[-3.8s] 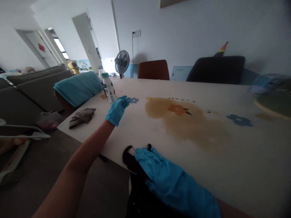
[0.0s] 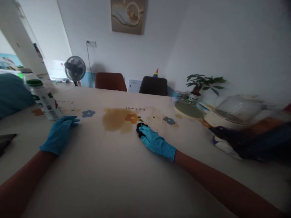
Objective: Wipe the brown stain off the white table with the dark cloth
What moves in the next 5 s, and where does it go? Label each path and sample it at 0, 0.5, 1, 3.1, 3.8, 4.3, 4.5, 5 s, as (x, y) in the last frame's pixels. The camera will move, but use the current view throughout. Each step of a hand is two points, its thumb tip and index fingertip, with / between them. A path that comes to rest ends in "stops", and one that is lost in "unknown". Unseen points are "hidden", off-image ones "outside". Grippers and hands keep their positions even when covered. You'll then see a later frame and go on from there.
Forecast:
black wiping cloth: (141, 129) (100, 126) (124, 110) hidden (145, 112) (149, 146) (157, 143) (157, 114)
left hand: (71, 122)/(74, 119) (72, 121)/(74, 118) (73, 121)/(74, 118) (77, 121)/(78, 121) stops
right hand: (140, 137)/(135, 128) (103, 133)/(97, 125) (124, 112)/(124, 110) unknown

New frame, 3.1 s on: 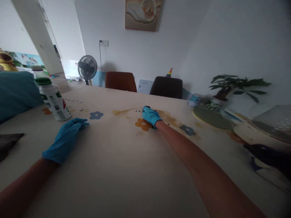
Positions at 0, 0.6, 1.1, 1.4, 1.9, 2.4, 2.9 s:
black wiping cloth: hidden (157, 116) (162, 160) (172, 156) (171, 120) (172, 125) (172, 165)

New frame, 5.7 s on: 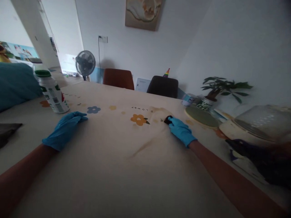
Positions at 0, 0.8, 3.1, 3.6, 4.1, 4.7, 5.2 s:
black wiping cloth: (168, 120) (132, 104) (124, 122) (171, 128) (174, 163) (101, 136) (131, 117)
right hand: (170, 124)/(167, 120) (132, 109)/(129, 103) (127, 128)/(122, 119) (176, 136)/(166, 126) (181, 173)/(167, 159) (108, 140)/(93, 136) unknown

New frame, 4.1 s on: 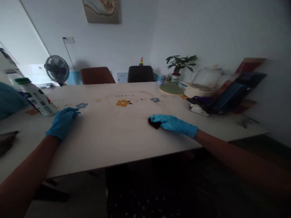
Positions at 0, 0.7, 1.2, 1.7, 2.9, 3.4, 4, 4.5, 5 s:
black wiping cloth: (155, 122) (96, 124) (118, 104) (131, 92) (154, 113) (137, 104) (121, 95) (116, 111) (152, 128)
right hand: (160, 126)/(150, 122) (103, 125)/(89, 125) unknown

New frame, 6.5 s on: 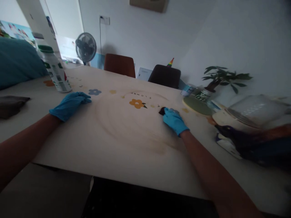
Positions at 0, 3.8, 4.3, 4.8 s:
black wiping cloth: (163, 111) (173, 108) (157, 94) (137, 102)
right hand: (165, 115)/(163, 110) (170, 112)/(168, 107) (156, 98)/(155, 94) (140, 107)/(133, 99)

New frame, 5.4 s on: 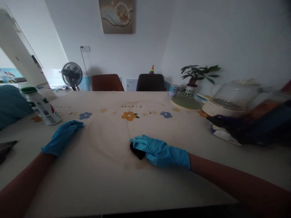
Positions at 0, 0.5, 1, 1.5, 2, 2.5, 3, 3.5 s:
black wiping cloth: (138, 150) (126, 116) (128, 104) (109, 127) (131, 160) (105, 142) (108, 111) hidden
right hand: (147, 155)/(128, 147) (129, 121)/(123, 116) (128, 109)/(124, 104) (116, 129)/(102, 126) (141, 161)/(119, 161) (112, 145)/(95, 141) (110, 116)/(105, 112) unknown

